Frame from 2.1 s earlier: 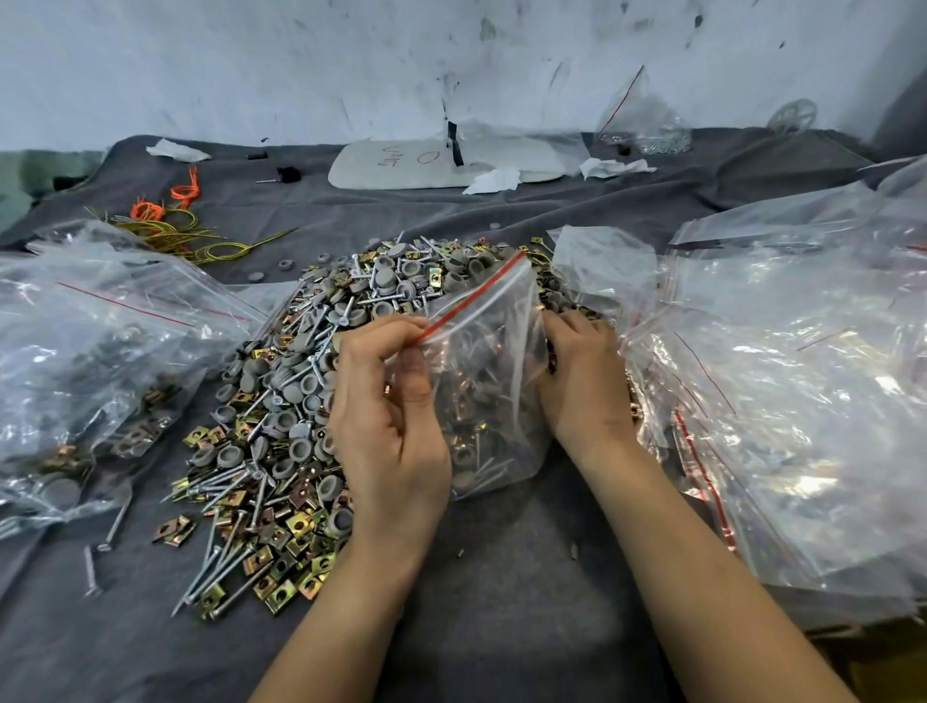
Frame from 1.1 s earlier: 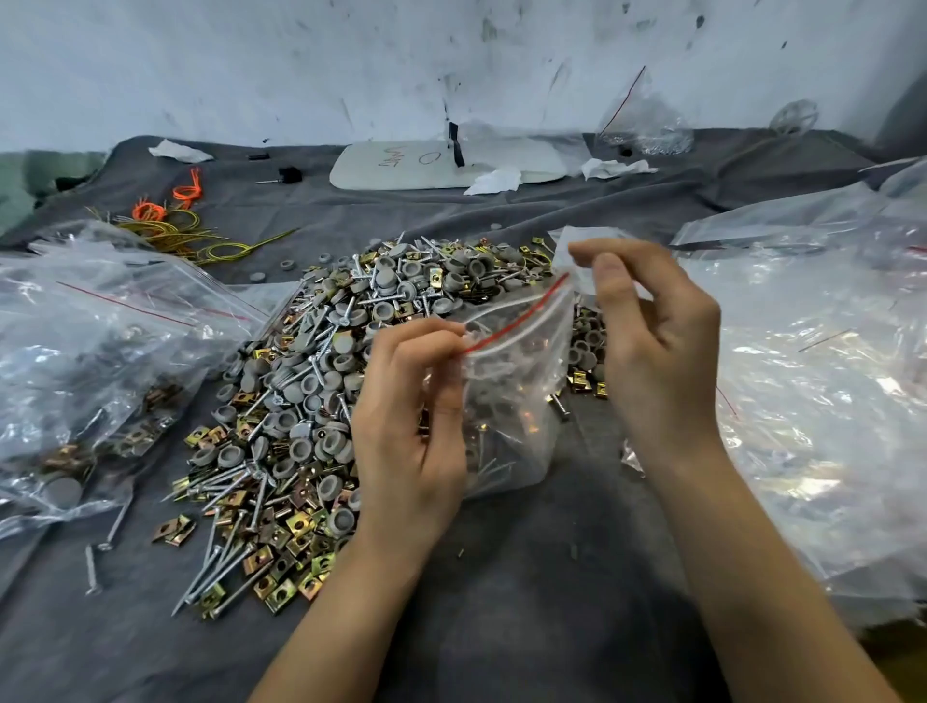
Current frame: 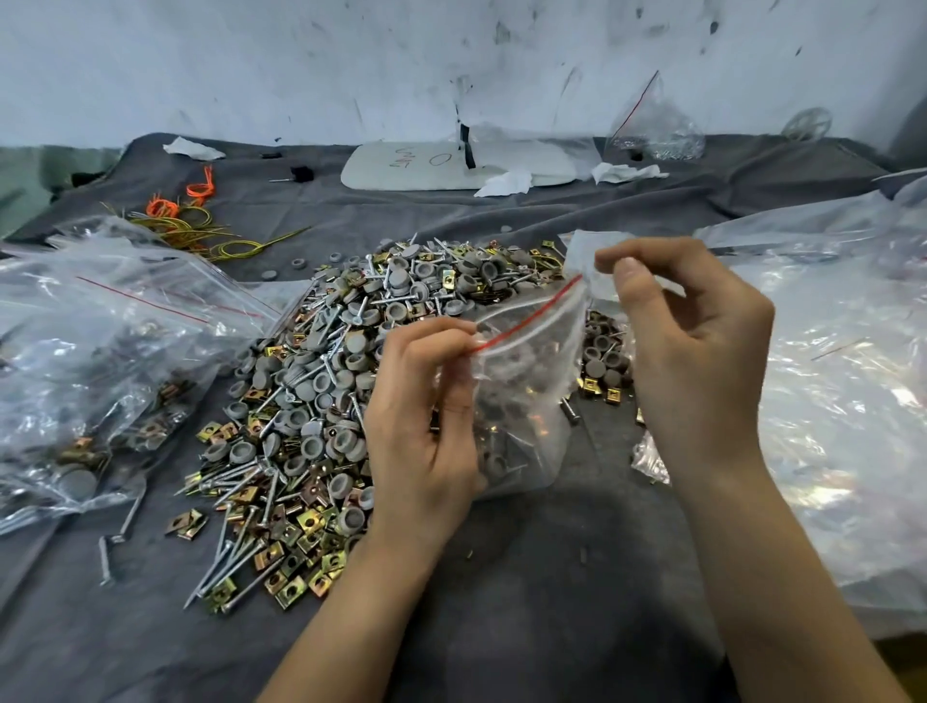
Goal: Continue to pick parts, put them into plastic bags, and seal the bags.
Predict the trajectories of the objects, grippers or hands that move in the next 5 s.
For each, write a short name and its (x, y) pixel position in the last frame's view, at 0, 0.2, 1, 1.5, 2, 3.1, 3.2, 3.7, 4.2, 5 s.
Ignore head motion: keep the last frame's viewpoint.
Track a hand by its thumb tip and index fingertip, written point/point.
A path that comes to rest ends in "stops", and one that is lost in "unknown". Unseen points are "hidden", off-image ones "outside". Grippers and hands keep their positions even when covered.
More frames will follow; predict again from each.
clear zip bag with red seal: (521, 391) (476, 374) (506, 392) (517, 398) (461, 383) (521, 415) (520, 424) (485, 395) (518, 385) (560, 413)
gray plastic cap: hidden hidden hidden hidden hidden (527, 292) (511, 339) hidden hidden hidden
left hand: (452, 352)/(470, 337) (375, 344)/(393, 323) (431, 341)/(445, 333) (451, 353)/(465, 342) (353, 346)/(370, 321) (462, 358)/(480, 343) (469, 358)/(486, 346) (403, 320)/(416, 312) (400, 288)/(423, 280) (529, 351)/(533, 348)
right hand: (616, 260)/(601, 250) (557, 346)/(543, 328) (585, 262)/(585, 258) (563, 281)/(550, 265) (512, 373)/(519, 372) (536, 286)/(523, 268) (520, 312)/(509, 298) (544, 403)/(542, 395) (527, 411)/(542, 417) (646, 244)/(683, 189)

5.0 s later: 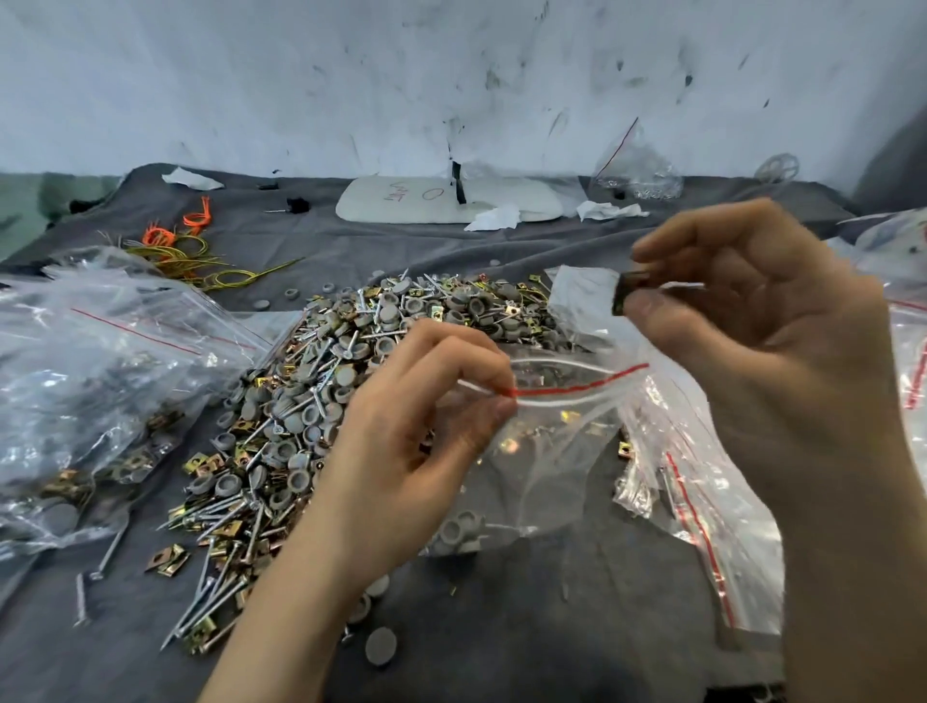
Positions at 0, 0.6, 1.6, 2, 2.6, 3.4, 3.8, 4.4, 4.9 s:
clear zip bag with red seal: (539, 452) (553, 448) (545, 468) (538, 481) (530, 490) (547, 506) (522, 513) (597, 521) (562, 475)
brass clip nut: (629, 291) (582, 333) (552, 375) (562, 389) (535, 408) (517, 388) (722, 291) (580, 378) (636, 351)
left hand: (510, 392)/(514, 389) (535, 373)/(531, 377) (529, 381)/(535, 366) (529, 390)/(530, 374) (518, 408)/(517, 404) (508, 380)/(506, 442) (440, 377)/(464, 434) (600, 381)/(601, 395) (557, 403)/(542, 405)
right hand: (615, 297)/(645, 253) (598, 337)/(597, 293) (566, 373)/(539, 367) (579, 381)/(541, 383) (520, 429)/(514, 413) (523, 364)/(531, 422) (707, 268)/(717, 310) (597, 396)/(565, 373) (646, 338)/(637, 345)

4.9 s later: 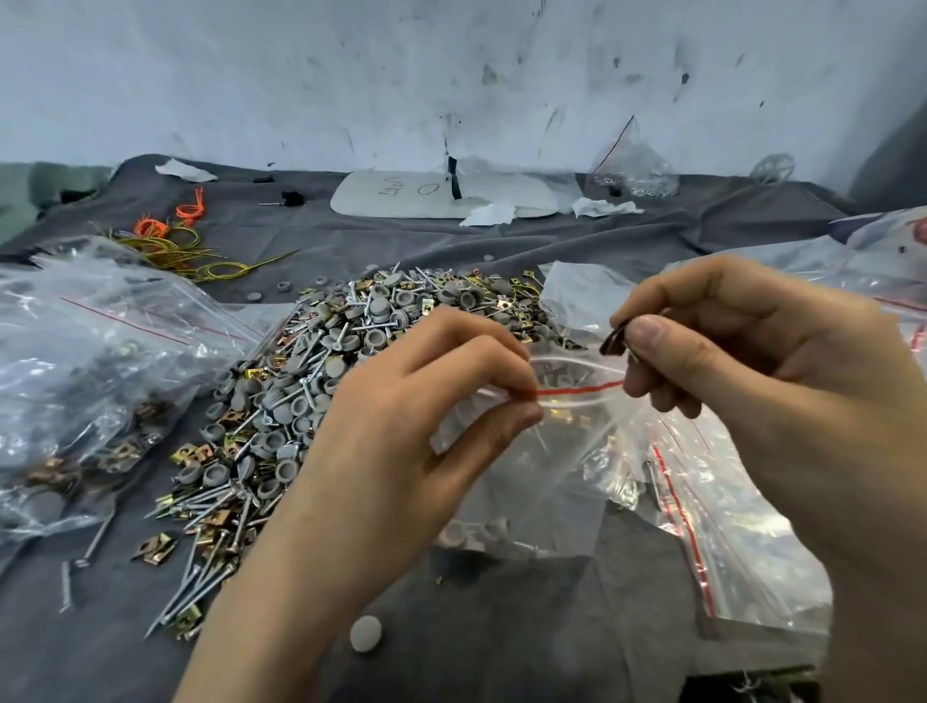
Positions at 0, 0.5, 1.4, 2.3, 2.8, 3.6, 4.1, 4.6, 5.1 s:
clear zip bag with red seal: (543, 464) (537, 437) (490, 409) (482, 415) (488, 414) (460, 386) (433, 380) (429, 383) (436, 390)
left hand: (538, 393)/(525, 395) (520, 382)/(517, 388) (463, 360)/(470, 354) (456, 364)/(463, 368) (464, 369)/(468, 373) (417, 337)/(414, 336) (385, 331)/(396, 326) (377, 337)/(393, 330) (388, 340)/(398, 330)
right hand: (625, 328)/(616, 335) (586, 288)/(635, 288) (578, 426)/(576, 415) (593, 389)/(583, 366) (610, 350)/(621, 302) (543, 393)/(527, 384) (490, 425)/(499, 419) (523, 387)/(527, 372) (547, 362)/(540, 350)

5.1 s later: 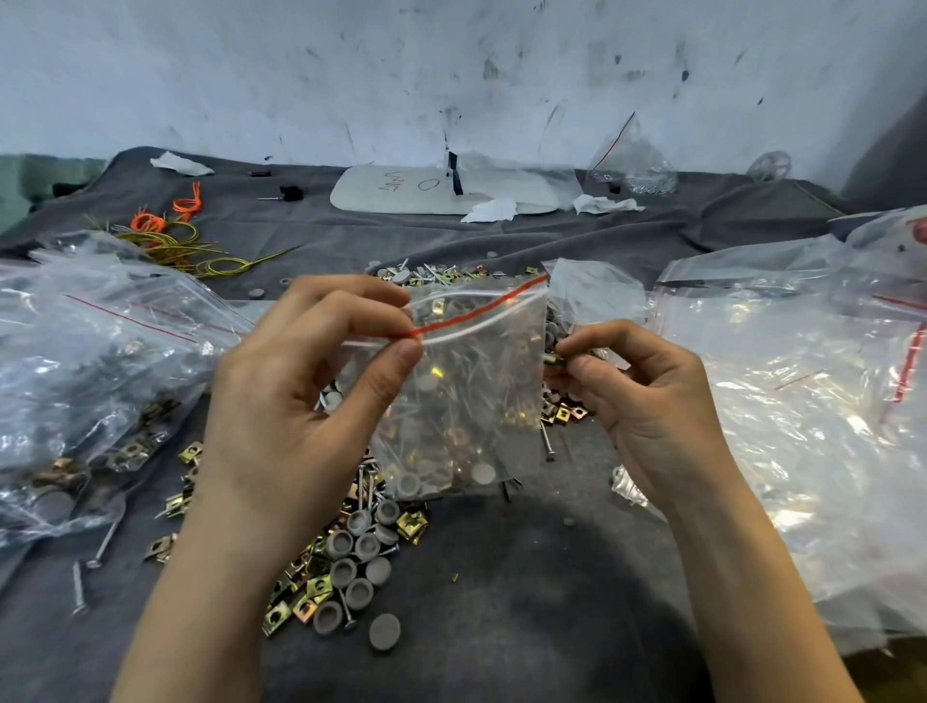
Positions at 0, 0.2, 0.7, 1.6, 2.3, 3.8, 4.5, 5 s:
clear zip bag with red seal: (463, 388) (465, 390) (466, 365) (482, 387) (503, 395) (480, 396) (508, 413) (480, 396)
brass clip nut: (553, 358) (555, 363) (544, 334) (507, 371) (514, 393) (589, 322) (671, 285) hidden
left hand: (415, 339)/(425, 329) (417, 342)/(426, 352) (491, 369)/(494, 338) (494, 381)/(496, 367) (495, 408)/(509, 400) (444, 343)/(450, 308) (463, 343)/(474, 339) (428, 332)/(440, 319)
right hand: (564, 360)/(559, 348) (565, 362)/(567, 340) (553, 330)/(581, 291) (513, 370)/(530, 324) (544, 398)/(511, 384) (590, 330)/(594, 315) (683, 272)/(683, 261) (559, 410)/(554, 399)

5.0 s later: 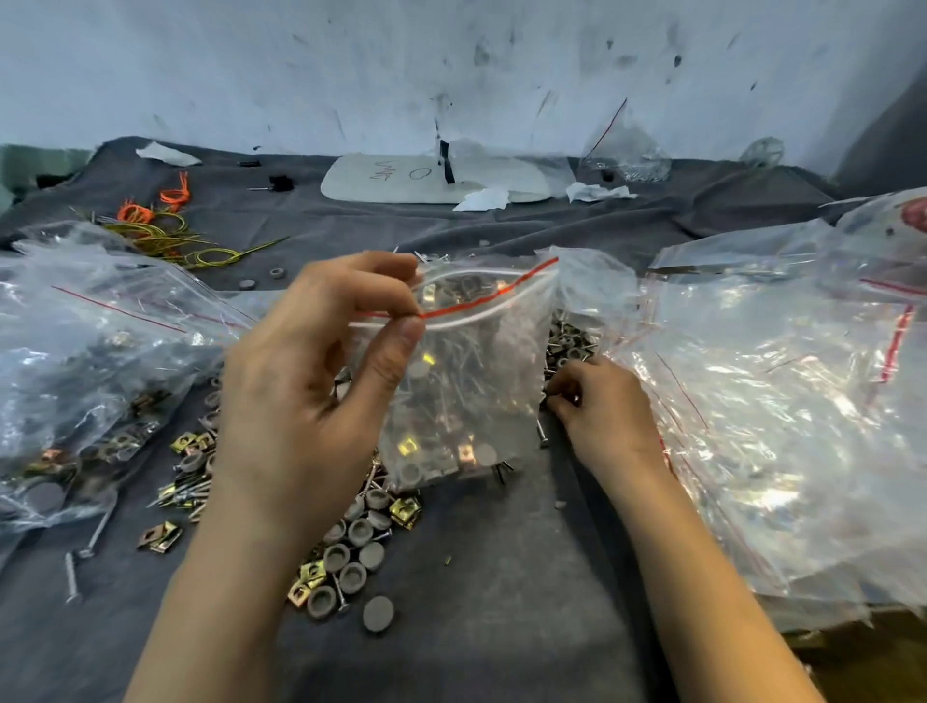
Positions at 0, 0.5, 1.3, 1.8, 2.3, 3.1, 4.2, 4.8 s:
clear zip bag with red seal: (466, 377) (482, 388) (507, 399) (472, 383) (469, 392) (493, 403) (476, 406) (503, 424)
left hand: (414, 314)/(425, 300) (438, 325)/(448, 321) (490, 352)/(500, 355) (426, 321)/(435, 323) (419, 326)/(429, 314) (474, 349)/(483, 355) (421, 341)/(390, 239) (445, 346)/(416, 222)
right hand: (551, 397)/(546, 386) (550, 385)/(555, 366) (589, 286)/(607, 263) (561, 378)/(545, 366) (569, 394)/(568, 384) (584, 271)/(588, 248) (605, 349)/(583, 339) (612, 353)/(592, 341)

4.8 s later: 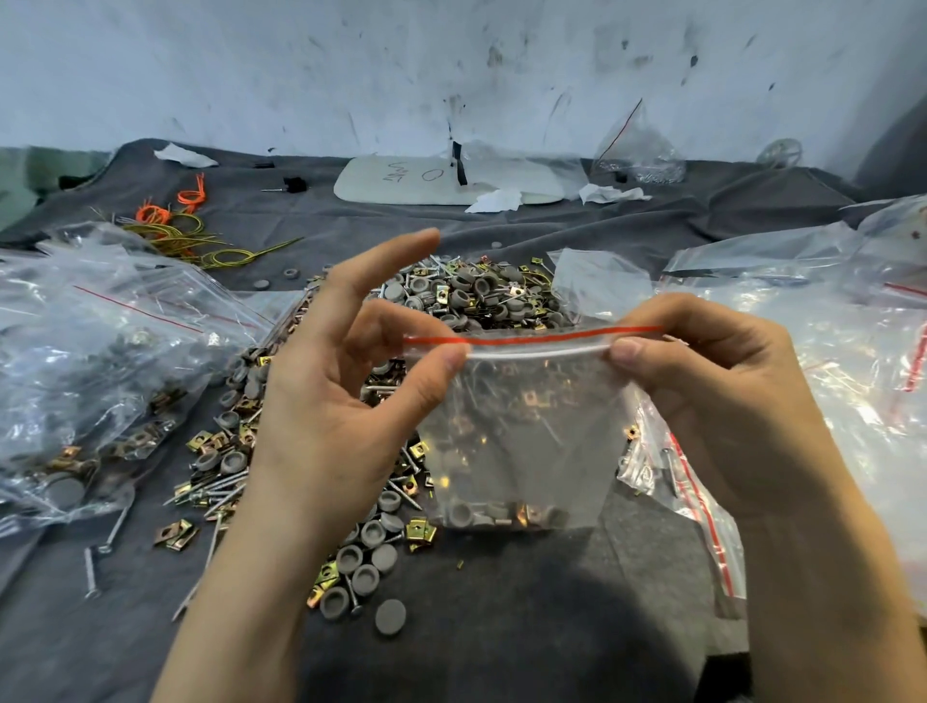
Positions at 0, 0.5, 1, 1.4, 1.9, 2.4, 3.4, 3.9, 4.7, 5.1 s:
clear zip bag with red seal: (521, 429) (523, 429) (527, 441) (537, 439) (544, 444) (531, 448) (574, 409) (378, 388) (20, 435) (20, 435)
left hand: (463, 350)/(436, 225) (500, 364)/(445, 232) (514, 371)/(467, 236) (530, 375)/(471, 236) (538, 372)/(492, 232) (533, 376)/(439, 195) (483, 333)/(423, 214) (242, 256)/(319, 296) outside (424, 444)/(441, 570)
right hand: (634, 359)/(611, 346) (586, 373)/(580, 350) (563, 389)/(552, 369) (544, 388)/(542, 369) (535, 393)/(541, 376) (584, 375)/(571, 363) (670, 284)/(687, 307) (628, 287)/(590, 289) (629, 379)/(627, 382) (603, 388)/(615, 382)

